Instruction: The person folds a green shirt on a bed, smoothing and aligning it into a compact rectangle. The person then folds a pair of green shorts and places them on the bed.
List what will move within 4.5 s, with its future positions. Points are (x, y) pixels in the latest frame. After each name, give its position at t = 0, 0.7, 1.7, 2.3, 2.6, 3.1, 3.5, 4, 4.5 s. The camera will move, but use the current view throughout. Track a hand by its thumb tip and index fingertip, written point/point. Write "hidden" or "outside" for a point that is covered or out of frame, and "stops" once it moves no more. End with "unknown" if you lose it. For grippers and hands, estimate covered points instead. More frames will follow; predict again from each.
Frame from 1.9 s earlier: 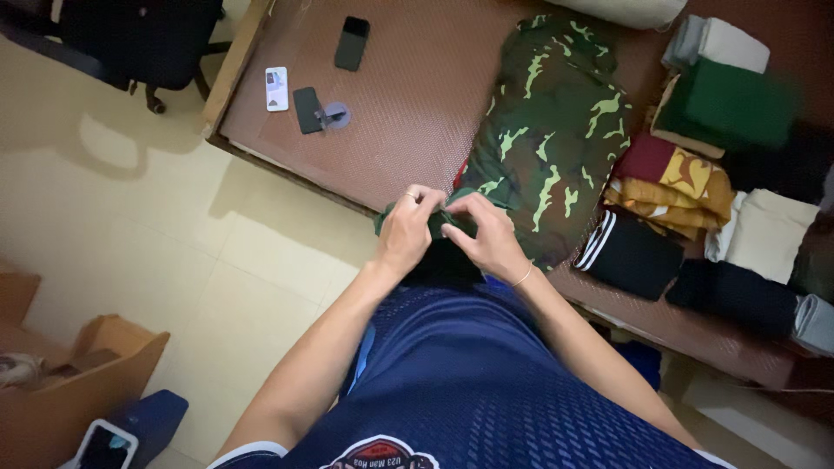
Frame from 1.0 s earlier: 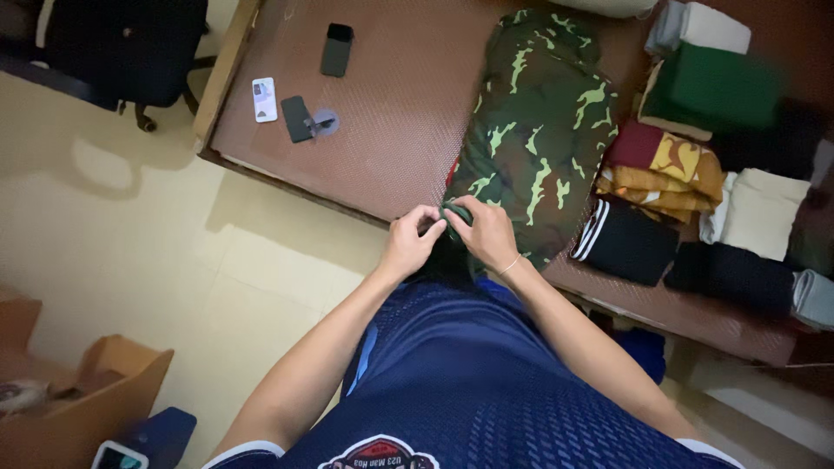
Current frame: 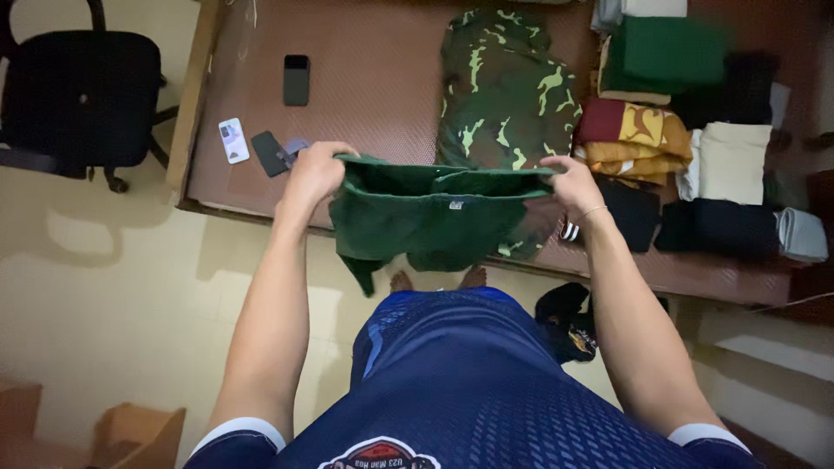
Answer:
dark green shorts: (440, 218) (449, 213) (471, 207) (464, 215) (454, 206) (460, 274) (449, 234) (459, 211) (452, 214)
left hand: (336, 166)/(355, 155) (351, 156)/(351, 143) (371, 154)/(354, 138) (372, 153)/(345, 134) (354, 137)/(324, 120) (245, 219)/(224, 210) (454, 127)/(448, 100) (452, 123)/(427, 83) (441, 116)/(441, 74)
right hand: (549, 181)/(543, 163) (582, 149)/(565, 142) (609, 144)/(616, 133) (587, 190)/(601, 181) (583, 164)/(605, 153) (785, 193)/(812, 192) (478, 83)/(463, 64) (519, 118)/(523, 90) (511, 199)/(520, 142)

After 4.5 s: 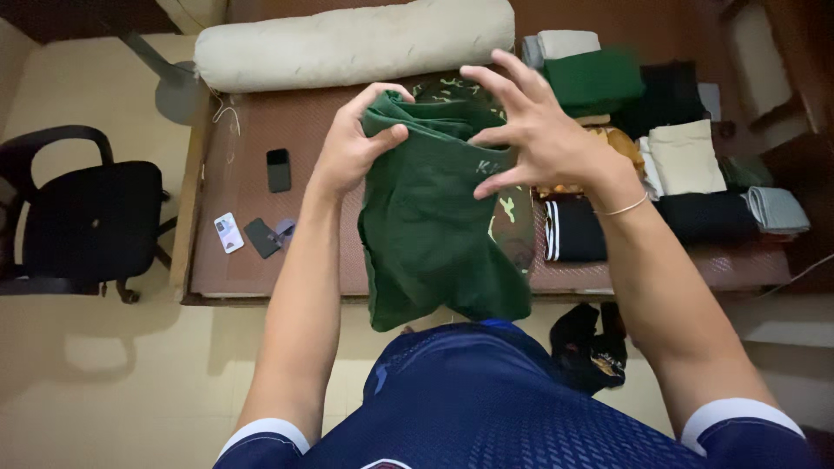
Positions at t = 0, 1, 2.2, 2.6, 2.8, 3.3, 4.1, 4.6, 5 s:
dark green shorts: (437, 215) (466, 209) (361, 186) (357, 198) (316, 225) (315, 325) (325, 325) (354, 326) (337, 341)
left hand: (412, 134)/(407, 104) (448, 168)/(428, 101) unknown
right hand: (483, 193)/(481, 144) (481, 116)/(483, 46) (524, 291)/(522, 273) (538, 264)/(548, 254) (523, 253)/(528, 247) (378, 230)/(369, 222) (293, 297)/(267, 287) (301, 290)/(294, 300) (295, 290)/(283, 286)

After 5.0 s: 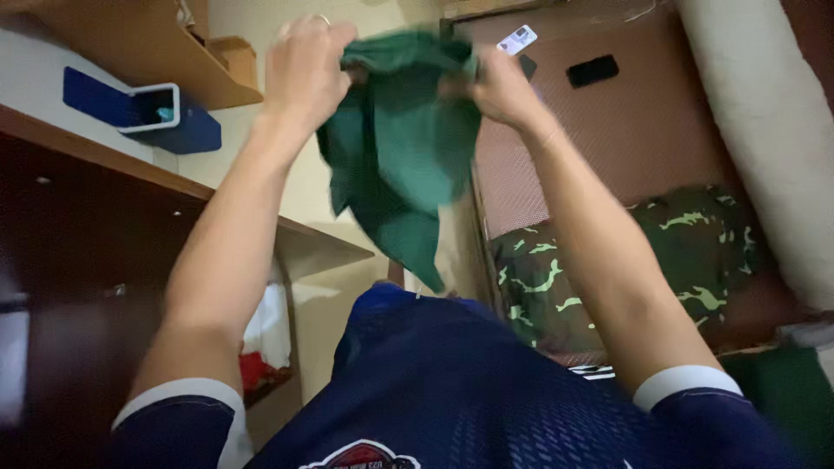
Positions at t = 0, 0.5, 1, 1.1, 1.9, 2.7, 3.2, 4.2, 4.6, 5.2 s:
dark green shorts: (401, 143) (423, 114) (434, 98) (436, 108) (483, 114) (559, 165) (582, 206) (532, 242) (518, 209) (517, 192)
left hand: (361, 80)/(367, 55) (366, 58)/(360, 20) (383, 24)/outside (389, 21)/outside (515, 143)/(511, 124) (571, 68)/(587, 45) (565, 162)/(605, 95) (606, 187)/(646, 209) (574, 197)/(604, 191) (460, 77)/(453, 46)
right hand: (447, 84)/(448, 70) (458, 68)/(459, 31) (484, 39)/(486, 16) (485, 40)/(489, 16) (522, 100)/(513, 65) (803, 122)/(807, 125) (708, 139)/(766, 112) (558, 176)/(626, 136) (593, 143)/(717, 121) (713, 200)/(738, 210)

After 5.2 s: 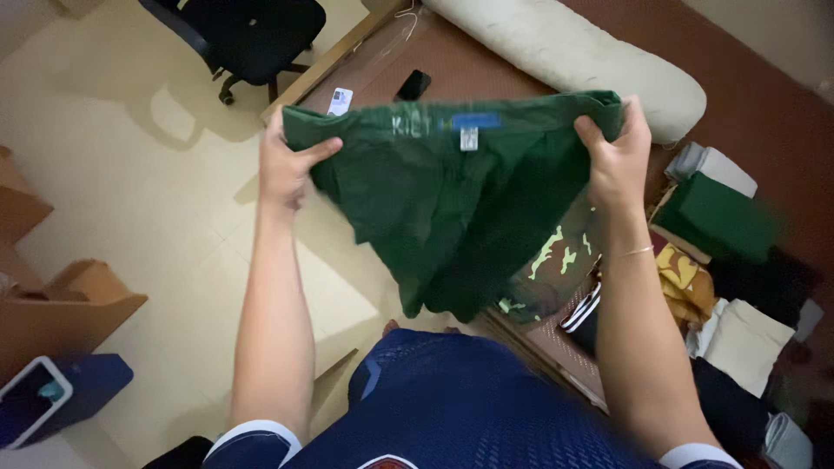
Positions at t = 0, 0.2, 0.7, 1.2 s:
dark green shorts: (450, 195) (444, 195) (403, 174) (372, 156)
left hand: (346, 143)/(322, 124) (334, 160)/(326, 145) (325, 143)/(321, 157) (325, 141)/(321, 131)
right hand: (575, 114)/(593, 111) (566, 120)/(569, 104) (472, 117)/(468, 117) (340, 210)/(321, 162)

